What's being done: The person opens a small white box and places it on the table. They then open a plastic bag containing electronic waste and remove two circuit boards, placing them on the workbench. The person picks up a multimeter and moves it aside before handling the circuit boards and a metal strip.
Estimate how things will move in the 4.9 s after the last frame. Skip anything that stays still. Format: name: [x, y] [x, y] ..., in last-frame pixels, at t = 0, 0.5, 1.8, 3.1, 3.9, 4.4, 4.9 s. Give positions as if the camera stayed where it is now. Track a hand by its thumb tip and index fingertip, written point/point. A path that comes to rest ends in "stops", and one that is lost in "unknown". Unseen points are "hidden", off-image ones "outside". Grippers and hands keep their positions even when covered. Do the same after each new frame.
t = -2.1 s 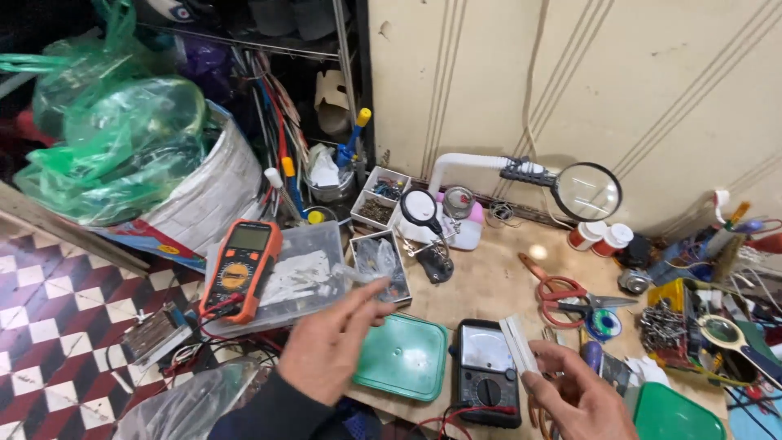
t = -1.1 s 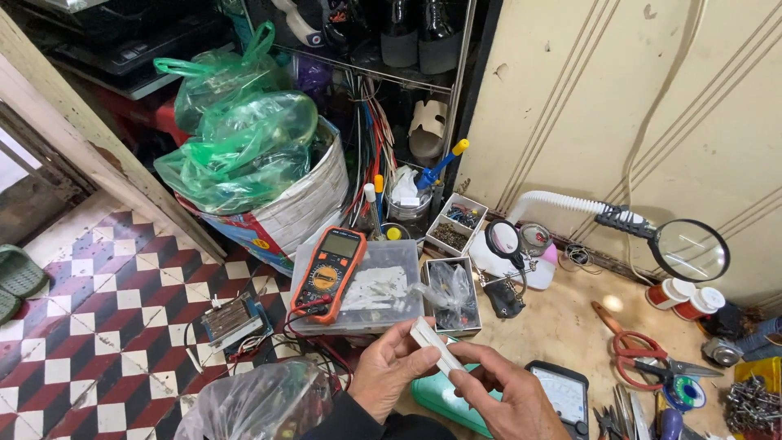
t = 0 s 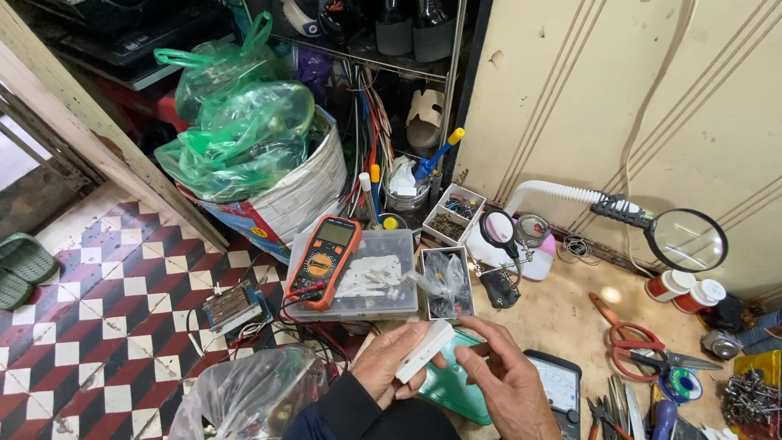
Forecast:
small white box: [424, 351] [448, 333] [449, 348] [480, 364] [474, 366] [483, 368] [485, 367]
left hand: [419, 325]/[445, 327] [434, 345]/[442, 312] [447, 361]/[462, 331] [454, 364]/[470, 343] [479, 371]/[478, 345] [453, 358]/[464, 335] [455, 369]/[470, 341]
right hand: [461, 347]/[457, 318] [465, 356]/[466, 331] [465, 365]/[464, 341] [503, 357]/[497, 392] [498, 357]/[477, 365] [505, 360]/[485, 359] [511, 356]/[486, 357]

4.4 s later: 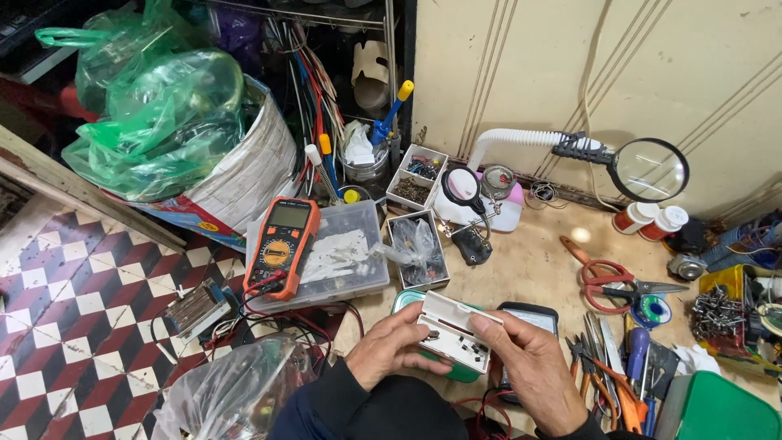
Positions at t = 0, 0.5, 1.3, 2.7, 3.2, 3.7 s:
small white box: [458, 331] [461, 330] [455, 327] [434, 332] [370, 309] [347, 298]
left hand: [427, 327]/[438, 300] [431, 337]/[444, 306] [419, 328]/[434, 308] [420, 339]/[432, 315] [350, 306]/[361, 301] [331, 299]/[347, 298]
right hand: [478, 320]/[459, 322] [484, 315]/[461, 320] [477, 317]/[455, 315] [453, 328]/[440, 321] [459, 329]/[450, 319] [464, 330]/[455, 321]

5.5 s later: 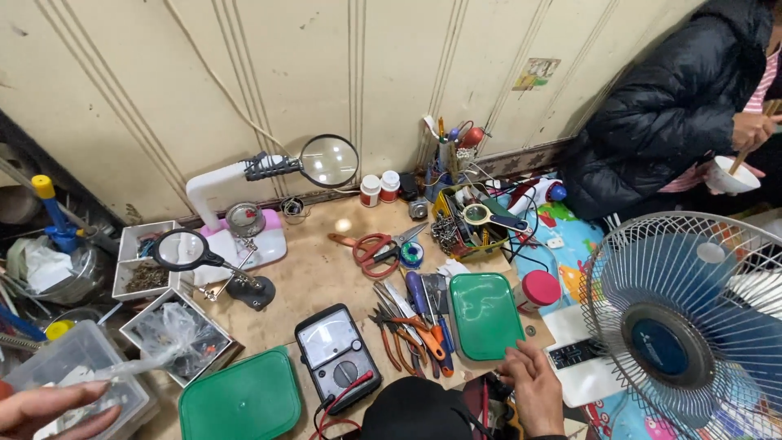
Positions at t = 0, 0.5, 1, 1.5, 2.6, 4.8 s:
right hand: [512, 357]/[515, 345] [423, 364]/[421, 357] [451, 418]/[448, 423] outside/[531, 436] outside [495, 388]/[515, 411]

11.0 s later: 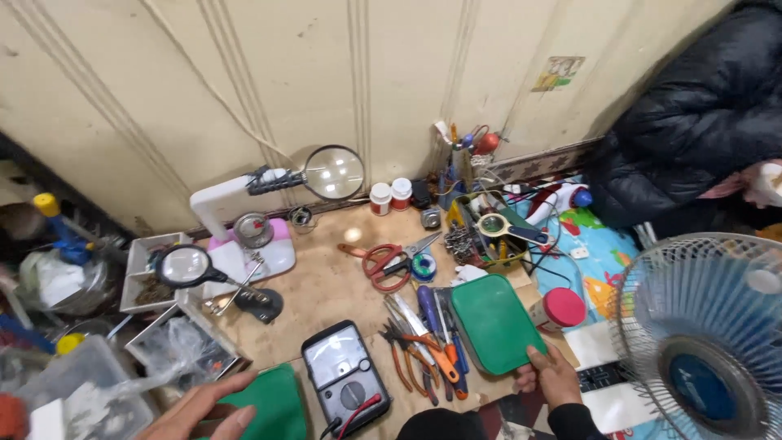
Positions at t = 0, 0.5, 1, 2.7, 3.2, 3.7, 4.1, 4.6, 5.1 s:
small white box: [46, 422] [46, 422] [46, 422] [46, 422] [46, 422] [46, 422] outside outside outside
clear plastic storage case: [73, 394] [73, 394] [73, 394] [73, 394] [73, 394] [73, 394] outside outside outside
orange digital multimeter: [10, 418] [10, 418] [10, 418] [10, 418] [10, 418] [10, 418] outside outside outside
plastic tub with green lid: [496, 323] [450, 329] hidden hidden hidden hidden hidden hidden hidden
left hand: [253, 403]/[260, 368] outside outside unknown

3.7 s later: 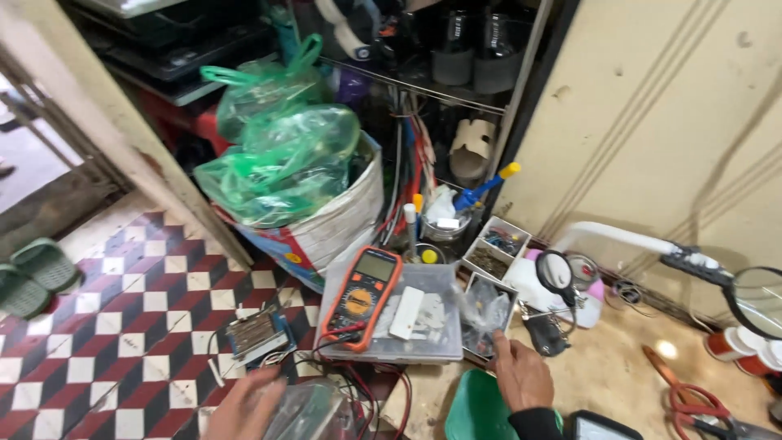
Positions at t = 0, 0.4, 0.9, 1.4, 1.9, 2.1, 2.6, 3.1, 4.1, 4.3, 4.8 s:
small white box: [406, 312] [403, 310] [391, 302] [394, 301] [395, 302] [397, 301] [396, 301] [395, 302] [367, 317] stops
clear plastic storage case: [398, 314] [394, 306] [383, 302] [388, 301] [388, 300] [390, 298] [389, 299] [387, 302] [357, 317] stops
orange digital multimeter: [363, 297] [362, 290] [352, 282] [353, 282] [354, 282] [355, 281] [356, 280] [356, 280] [329, 291] stops
knotted clear plastic bag of electronic waste: [305, 416] [305, 416] [305, 416] [305, 416] [305, 416] [305, 416] [305, 416] [305, 416] outside stops
left hand: [283, 382]/[279, 375] [309, 308]/[328, 312] [304, 301]/[324, 305] [307, 306]/[317, 309] [306, 309]/[313, 306] [303, 317]/[311, 311] [323, 333]/[315, 328] [321, 337]/[313, 334] outside outside outside
right hand: [500, 333]/[490, 363] [447, 341]/[432, 368] [430, 343]/[423, 342] [394, 340]/[401, 337] [411, 348]/[431, 337] [425, 352]/[437, 330] [424, 360]/[447, 360] [423, 361]/[437, 349] outside outside outside

